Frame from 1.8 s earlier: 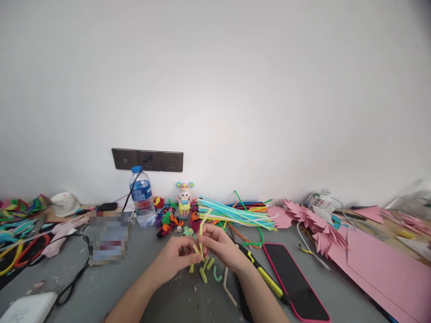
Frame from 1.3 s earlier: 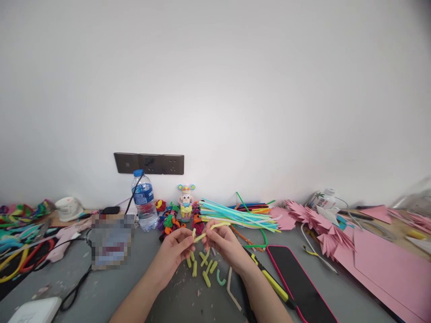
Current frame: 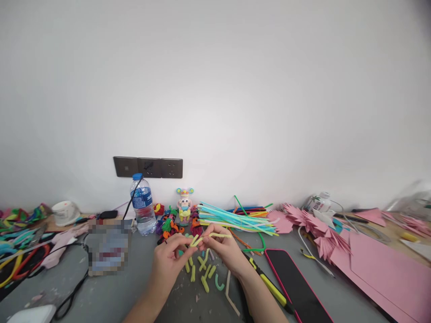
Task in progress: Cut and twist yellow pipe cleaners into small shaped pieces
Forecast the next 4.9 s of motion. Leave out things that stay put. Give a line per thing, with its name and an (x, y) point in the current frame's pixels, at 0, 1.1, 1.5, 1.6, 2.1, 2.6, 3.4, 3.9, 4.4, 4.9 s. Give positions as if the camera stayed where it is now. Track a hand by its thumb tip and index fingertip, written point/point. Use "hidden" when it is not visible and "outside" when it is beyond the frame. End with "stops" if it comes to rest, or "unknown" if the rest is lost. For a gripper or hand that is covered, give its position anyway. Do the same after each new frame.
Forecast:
yellow pipe cleaner: (203, 238) (206, 238) (202, 242) (201, 243) (199, 245) (202, 252) (202, 244) (202, 240) stops
left hand: (195, 246)/(194, 246) (193, 246)/(195, 242) (191, 240)/(190, 238) (190, 238)/(190, 236) (191, 239)/(183, 239) (201, 259)/(182, 251) (201, 254)/(198, 253) (195, 248)/(195, 254) (196, 250)/(191, 258) (194, 238)/(192, 243)
right hand: (203, 237)/(205, 240) (203, 237)/(206, 243) (199, 242)/(202, 245) (198, 244)/(202, 246) (194, 249)/(198, 249) (199, 252)/(201, 254) (199, 241)/(200, 245) (201, 239)/(200, 243) (197, 247)/(197, 246) (197, 242)/(198, 245)

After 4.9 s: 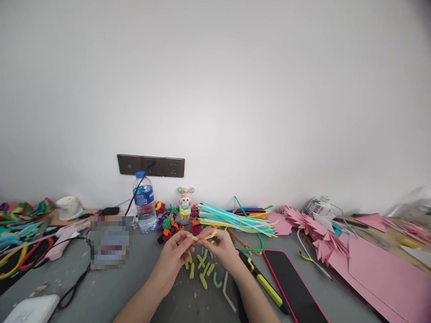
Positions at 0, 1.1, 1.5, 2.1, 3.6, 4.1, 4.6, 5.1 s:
yellow pipe cleaner: (201, 238) (198, 241) (197, 253) (199, 258) (198, 241) (196, 241) (197, 241) (191, 236)
left hand: (194, 236)/(192, 241) (195, 242)/(188, 241) (202, 259)/(189, 250) (204, 273)/(186, 256) (198, 247)/(194, 251) (196, 245)/(194, 251) (195, 242)/(194, 245) (191, 236)/(187, 237)
right hand: (197, 240)/(197, 242) (199, 243)/(199, 247) (200, 256)/(201, 256) (201, 264)/(199, 259) (200, 240)/(206, 239) (198, 241)/(200, 242) (200, 240)/(200, 244) (195, 242)/(195, 249)

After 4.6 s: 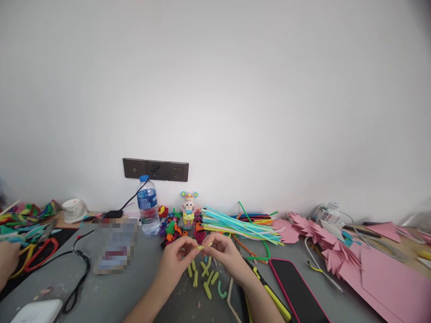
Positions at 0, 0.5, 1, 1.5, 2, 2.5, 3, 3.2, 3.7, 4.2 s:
yellow pipe cleaner: (201, 247) (195, 242) (194, 242) (199, 255) (200, 253) (198, 248) (195, 244) stops
left hand: (200, 248)/(198, 251) (195, 242)/(191, 242) (198, 242)/(192, 245) (205, 260)/(194, 263) (206, 257)/(194, 261) (203, 250)/(194, 256) (200, 248)/(192, 253) stops
right hand: (205, 246)/(205, 251) (200, 248)/(200, 255) (199, 247)/(202, 250) (202, 257)/(204, 259) (200, 254)/(206, 257) (200, 247)/(203, 251) (200, 245)/(202, 251) (200, 245)/(201, 247) (202, 244)/(203, 249) (202, 245)/(203, 252)

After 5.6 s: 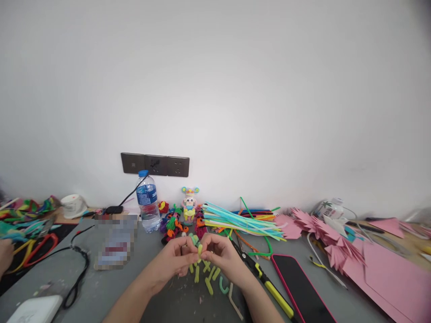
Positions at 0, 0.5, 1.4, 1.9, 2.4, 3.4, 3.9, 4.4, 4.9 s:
yellow pipe cleaner: (200, 249) (201, 249) (202, 246) (194, 239) (201, 242) (196, 242) stops
yellow pipe cleaner: hidden hidden hidden hidden (226, 235) (217, 237) (221, 242) (224, 246) (222, 249)
left hand: (202, 254)/(192, 256) (204, 249)/(194, 253) (197, 254)/(190, 258) (195, 242)/(188, 254) (199, 245)/(202, 254) (199, 242)/(198, 243) (196, 241)/(197, 240) (195, 241)/(195, 240) (196, 238)/(195, 240)
right hand: (199, 255)/(204, 254) (202, 247)/(205, 250) (204, 243)/(204, 242) (213, 255)/(208, 257) (224, 225)/(222, 218) (206, 235)/(206, 237) (205, 238)/(208, 242) (204, 239)/(207, 242) (204, 240)/(204, 242)

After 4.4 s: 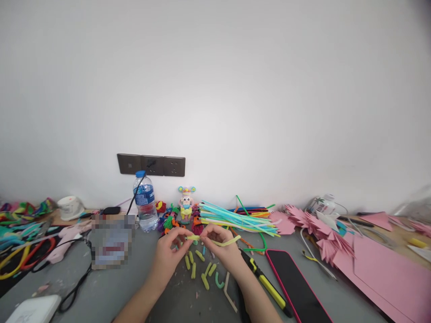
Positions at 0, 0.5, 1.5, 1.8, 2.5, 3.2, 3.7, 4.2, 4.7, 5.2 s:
yellow pipe cleaner: (193, 238) (192, 237) (193, 241) (190, 239) (191, 245) (196, 258) (201, 269) stops
yellow pipe cleaner: (219, 243) (217, 246) (217, 244) (213, 248) (213, 247) (216, 238) (215, 242) (211, 234) (205, 240) (209, 237)
left hand: (192, 239)/(192, 238) (192, 236)/(192, 238) (192, 236)/(193, 237) (190, 234)/(191, 229) (191, 237)/(190, 240) (201, 250)/(197, 247) (199, 239)/(197, 249) (198, 238)/(193, 251) (204, 257)/(198, 263) (200, 248)/(197, 253)
right hand: (200, 237)/(203, 240) (200, 238)/(200, 239) (201, 241)/(199, 248) (197, 243)/(196, 250) (196, 246)/(196, 253) (203, 237)/(202, 242) (199, 242)/(200, 247) (202, 238)/(204, 239) (199, 248)/(201, 248) (200, 238)/(208, 240)

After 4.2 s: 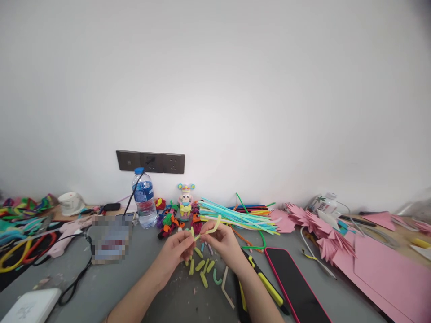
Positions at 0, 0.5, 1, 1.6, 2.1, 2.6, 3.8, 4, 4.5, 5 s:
yellow pipe cleaner: (209, 231) (203, 237) (207, 234) (208, 233) (201, 241) (202, 234) (197, 231) (198, 232) (200, 231) (194, 239)
left hand: (196, 235)/(191, 248) (202, 254)/(195, 260) (198, 245)/(195, 250) (194, 236)/(190, 242) (190, 232)/(188, 235) (195, 240)/(185, 237) (194, 245)/(188, 240) (193, 246)/(186, 243) (194, 234)/(194, 236) (191, 234)/(192, 235)
right hand: (200, 235)/(203, 236) (196, 245)/(198, 245) (198, 235)/(206, 238) (198, 235)/(204, 238) (195, 238)/(197, 244) (200, 237)/(198, 239) (195, 234)/(197, 237) (195, 235)/(197, 239) (199, 231)/(200, 238) (197, 239)/(191, 241)

